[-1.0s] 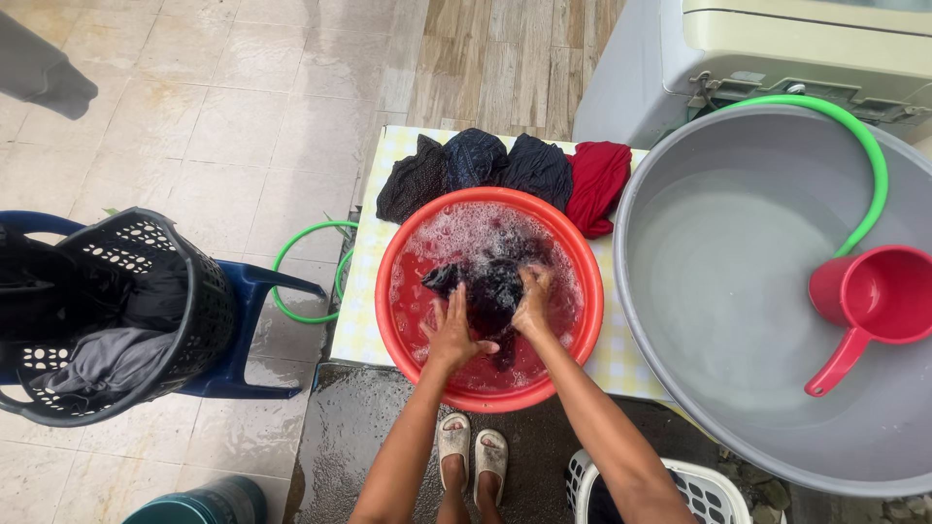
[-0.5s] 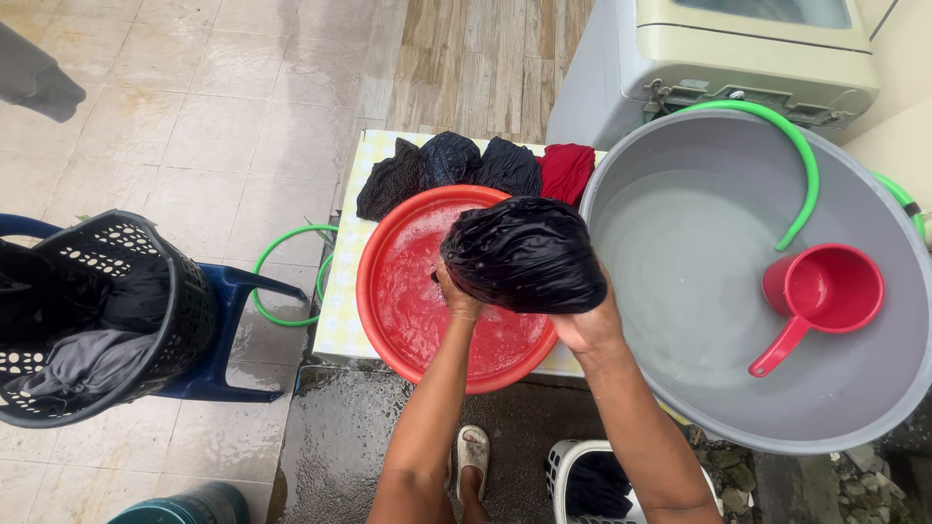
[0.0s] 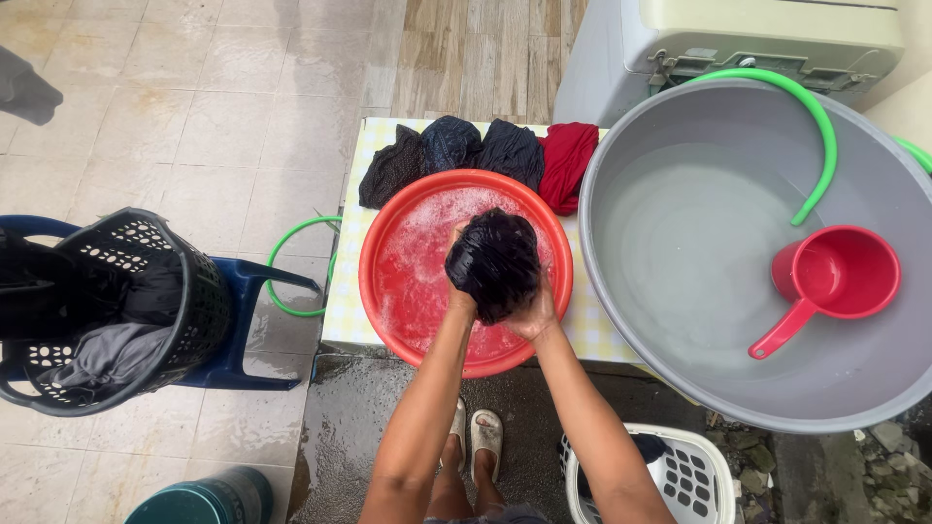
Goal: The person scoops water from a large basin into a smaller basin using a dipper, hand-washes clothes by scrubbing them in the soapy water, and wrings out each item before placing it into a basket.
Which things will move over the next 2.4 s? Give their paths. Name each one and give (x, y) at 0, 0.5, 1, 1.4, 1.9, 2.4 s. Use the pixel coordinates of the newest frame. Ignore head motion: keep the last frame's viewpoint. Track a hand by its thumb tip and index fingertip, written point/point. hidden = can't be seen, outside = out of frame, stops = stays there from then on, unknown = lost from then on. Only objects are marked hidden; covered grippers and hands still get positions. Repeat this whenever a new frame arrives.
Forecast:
wet black garment: (495, 263) (488, 263) (533, 163) (530, 139) (530, 138) (598, 155)
left hand: (480, 241)/(481, 235) (466, 228)/(470, 222) (503, 122)/(512, 114) (483, 96)/(507, 91) (534, 125)/(538, 133) (609, 141)/(607, 153)
right hand: (549, 267)/(496, 263) (537, 251)/(510, 248) (581, 147)/(545, 138) (576, 127)/(552, 131) (538, 91)/(544, 95) (602, 113)/(613, 115)

